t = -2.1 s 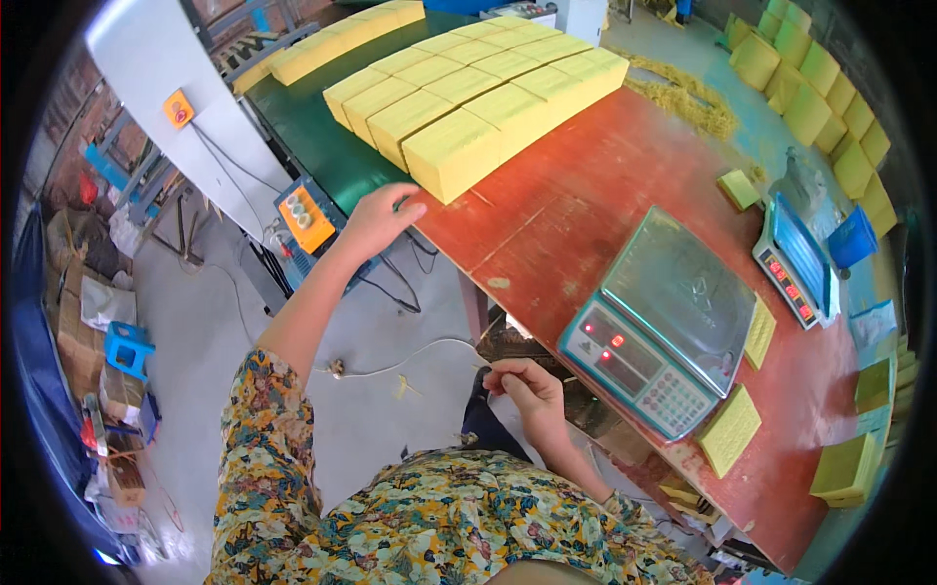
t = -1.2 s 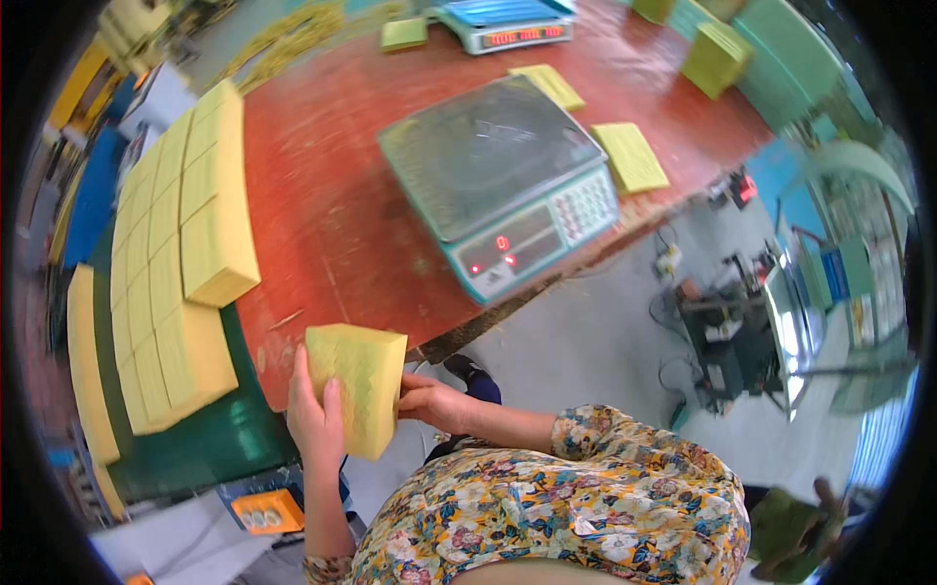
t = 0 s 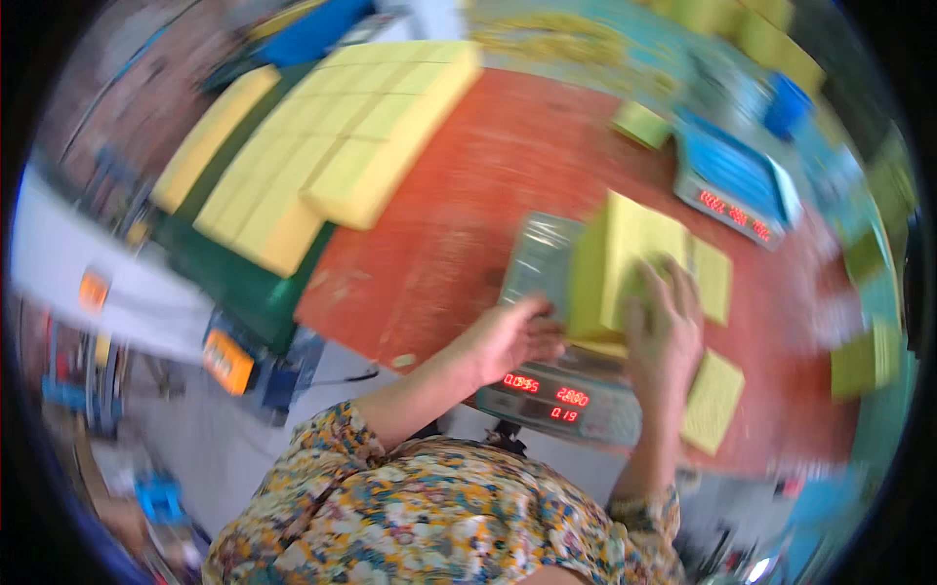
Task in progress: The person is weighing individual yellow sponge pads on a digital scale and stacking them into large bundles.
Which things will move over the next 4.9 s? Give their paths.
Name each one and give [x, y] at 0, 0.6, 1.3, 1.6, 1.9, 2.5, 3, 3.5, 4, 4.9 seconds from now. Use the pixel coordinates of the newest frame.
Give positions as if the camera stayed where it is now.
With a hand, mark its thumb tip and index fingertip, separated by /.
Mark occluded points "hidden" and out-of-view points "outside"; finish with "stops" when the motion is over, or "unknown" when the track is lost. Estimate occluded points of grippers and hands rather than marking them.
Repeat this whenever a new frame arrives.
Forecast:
yellow stack of embossed sheets: [624, 272] [621, 314] stops
yellow stack of embossed sheets: [351, 183] [371, 186] [411, 340] [398, 363] [386, 376] [408, 373] [678, 239] [682, 249] [672, 245] [655, 243]
left hand: [537, 288]/[558, 304] [380, 190]/[349, 159] [358, 343]/[364, 309] [356, 360]/[389, 369] [359, 385]/[375, 367] [338, 361]/[376, 339] [661, 179]/[651, 183] [664, 202]/[644, 187] [641, 176]/[634, 190] [579, 211]/[588, 203]
right hand: [638, 303]/[648, 271] [492, 356]/[491, 316] [428, 344]/[456, 313] [408, 372]/[444, 340] [396, 394]/[431, 366] [468, 390]/[486, 361] [710, 239]/[693, 221] [702, 254]/[686, 236] [697, 250]/[682, 231] [699, 301]/[683, 275]

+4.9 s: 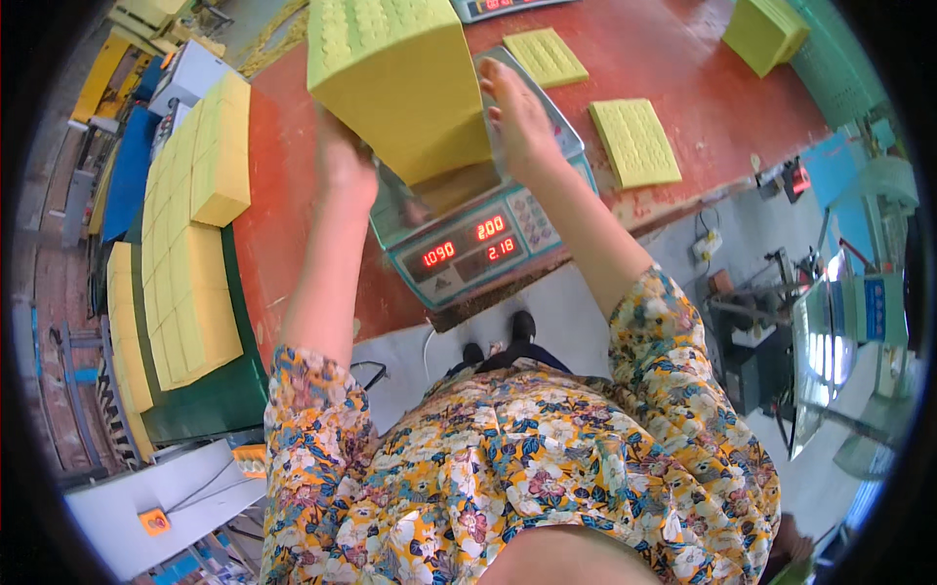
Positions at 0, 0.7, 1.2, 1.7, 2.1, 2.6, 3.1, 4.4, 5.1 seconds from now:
thin sheaf of yellow sheets: [635, 140] [635, 140] [635, 140] [635, 140] [635, 140] [628, 137] [629, 133] [544, 198] outside
left hand: [334, 102]/[349, 91] [359, 312]/[380, 308] [364, 317]/[384, 315] [470, 284]/[487, 286] [636, 198]/[641, 167] [611, 188]/[613, 146] [611, 171]/[609, 156] [486, 261]/[475, 273] [320, 28]/[332, 61]
right hand: [500, 68]/[478, 66] [546, 361]/[530, 349] [525, 361]/[510, 351] [551, 343]/[535, 332] [644, 318]/[631, 309] [662, 298]/[647, 291] [657, 291]/[644, 285] [598, 232]/[587, 205] outside

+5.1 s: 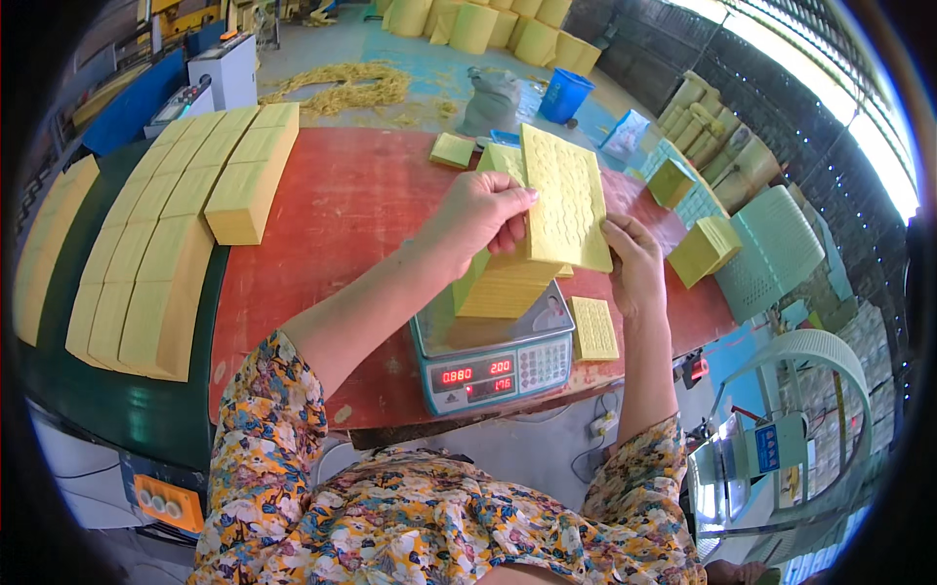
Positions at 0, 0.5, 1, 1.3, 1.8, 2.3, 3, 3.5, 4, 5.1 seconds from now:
yellow stack of embossed sheets: [501, 290] [501, 290] [501, 290] [501, 290] [501, 290] [501, 290] [501, 290] [501, 290] [497, 303] [589, 303]
yellow stack of embossed sheets: [512, 246] [512, 246] [512, 246] [512, 246] [512, 246] [512, 246] [512, 246] [512, 246] [503, 250] [600, 252]
thin sheaf of yellow sheets: [565, 199] [535, 184] [534, 186] [533, 185] [529, 185] hidden hidden [501, 175] [491, 223] [572, 206]
left hand: [536, 193]/[527, 217] [502, 175]/[493, 190] [502, 176]/[491, 193] [502, 175]/[489, 193] [497, 174]/[483, 193] [372, 277]/[372, 301] [383, 294]/[387, 316] [406, 183]/[416, 185] [525, 220]/[529, 199] [550, 195]/[550, 206]
right hand: [608, 223]/[598, 214] [577, 191]/[572, 187] [571, 198]/[570, 191] [570, 198]/[569, 190] [567, 199]/[565, 194] [574, 318]/[568, 309] [578, 332]/[571, 325] [540, 249]/[528, 243] [509, 253]/[492, 252] [602, 320]/[580, 310]

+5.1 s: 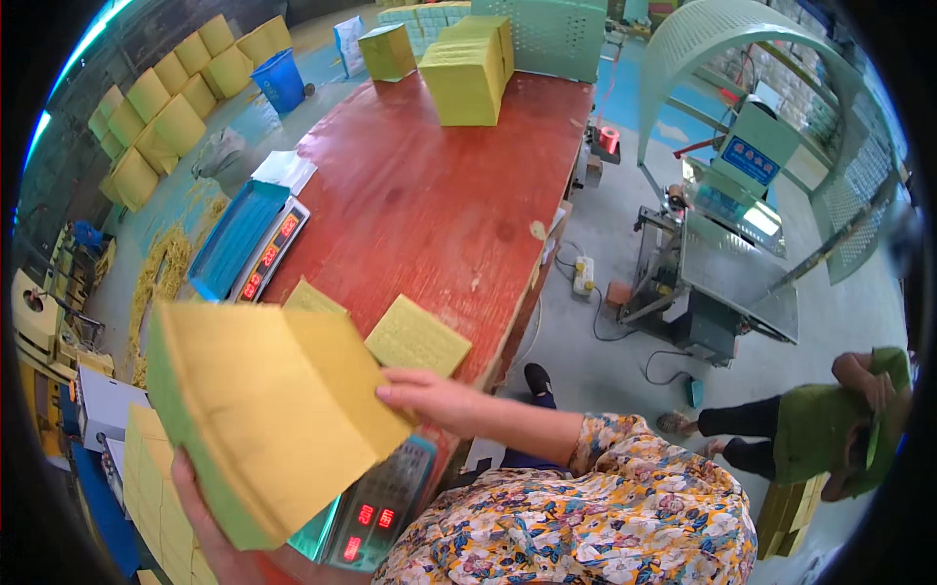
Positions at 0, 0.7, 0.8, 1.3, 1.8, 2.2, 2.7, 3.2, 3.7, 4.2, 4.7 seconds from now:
yellow stack of embossed sheets: [351, 388] [472, 150] [474, 145] [472, 137] [472, 143] [478, 138] [462, 143] [463, 130] [425, 127] [413, 112] [413, 112]
yellow stack of embossed sheets: [252, 417] [443, 111] [449, 102] [460, 95] [452, 100] [448, 97] [428, 104] [430, 90] [397, 88] [393, 80] [393, 80]
thin sheaf of yellow sheets: [187, 431] [423, 98] [431, 87] [450, 74] [439, 80] [435, 85] [414, 91] [422, 78] [386, 73] [384, 60] [384, 60]
tall yellow bundle of sheets: [463, 88] [463, 88] [463, 88] [463, 88] [463, 88] [460, 72] [451, 71] [444, 76] [419, 72] [425, 68] [425, 68]
tall yellow bundle of sheets: [471, 56] [471, 56] [471, 56] [471, 56] [471, 56] [471, 56] [471, 56] [464, 45] [445, 50] stops
tall yellow bundle of sheets: [485, 35] [485, 35] [485, 35] [485, 35] [485, 35] [485, 35] [485, 35] [482, 30] [465, 31] stops
left hand: [175, 453]/[198, 418] [419, 105]/[403, 117] [427, 94]/[402, 102] [437, 86]/[391, 105] [477, 154]/[428, 139] [476, 142]/[433, 129] [464, 141]/[433, 137] [465, 142]/[443, 140] [428, 128]/[410, 126] [447, 126]/[404, 116] [396, 352]/[376, 354]
right hand: [379, 390]/[363, 386] [482, 136]/[475, 149] [491, 133]/[482, 144] [479, 168]/[497, 148] [495, 164]/[503, 143] [494, 114]/[497, 97] [520, 82]/[526, 78] [510, 57]/[503, 61] [487, 56]/[481, 60] [494, 72]/[495, 70] [490, 104]/[484, 103]

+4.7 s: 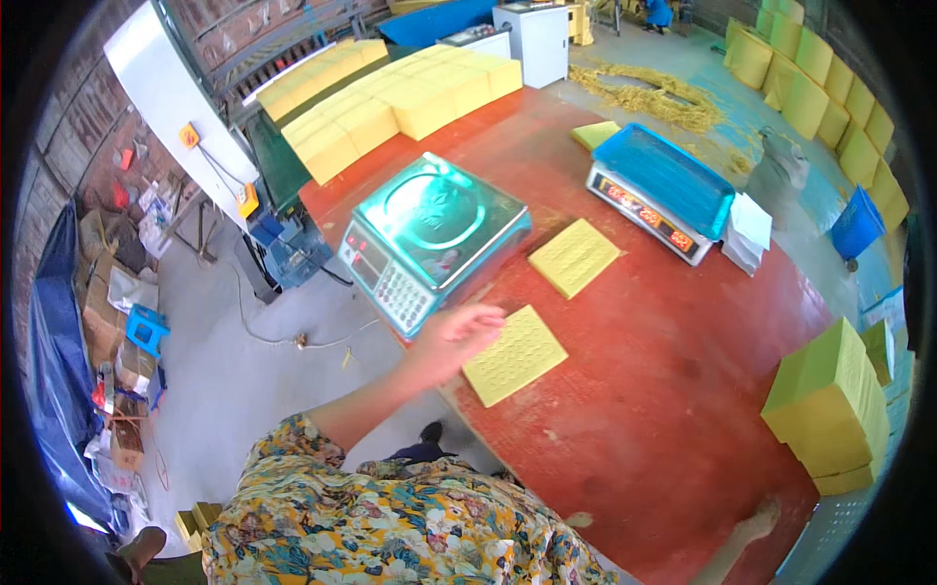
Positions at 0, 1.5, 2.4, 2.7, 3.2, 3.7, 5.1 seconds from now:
yellow stack of embossed sheets: [422, 111] [426, 111] [468, 155] [371, 195] [297, 193] [422, 172] [420, 197]
yellow stack of embossed sheets: [464, 91] [464, 91] [464, 91] [464, 91] [464, 91] [464, 91] [380, 156]
left hand: [496, 334]/[504, 315] [420, 108]/[422, 101] [456, 151]/[476, 127] [370, 193]/[395, 167] [289, 185]/[312, 176] [431, 161]/[454, 172] [375, 181]/[404, 163]
right hand: [776, 500]/[781, 493] [329, 200]/[326, 196] [331, 212]/[338, 211] [331, 253]/[338, 255] [296, 230]/[317, 222] [409, 181]/[436, 174] [358, 165]/[367, 151]

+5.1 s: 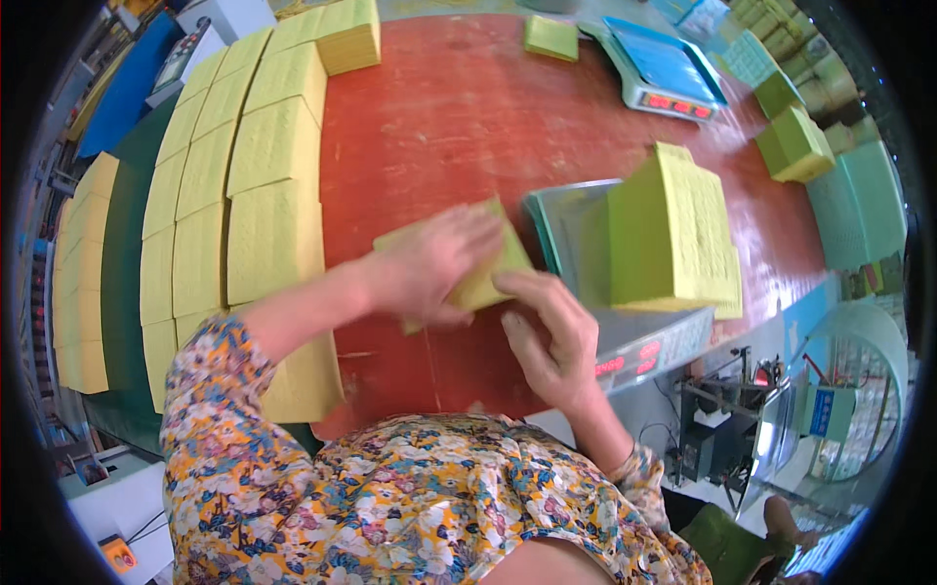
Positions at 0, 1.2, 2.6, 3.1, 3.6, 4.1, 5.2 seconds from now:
yellow stack of embossed sheets: [669, 237] [669, 237] [669, 237] [669, 237] [657, 269] [696, 306] [696, 306]
yellow stack of embossed sheets: [461, 268] [442, 415] [720, 212] [700, 198] [697, 181] [704, 210] [704, 210]
left hand: [461, 305]/[493, 240] [418, 447]/[408, 422] [751, 180]/[694, 168] [688, 153]/[652, 145] [656, 183]/[648, 163] [537, 434]/[553, 429] [630, 439]/[640, 433]
right hand: [503, 320]/[498, 286] [512, 413]/[508, 392] [727, 199]/[708, 199] [726, 204]/[700, 191] [730, 186]/[682, 174] [642, 439]/[627, 435] [626, 462]/[615, 457]

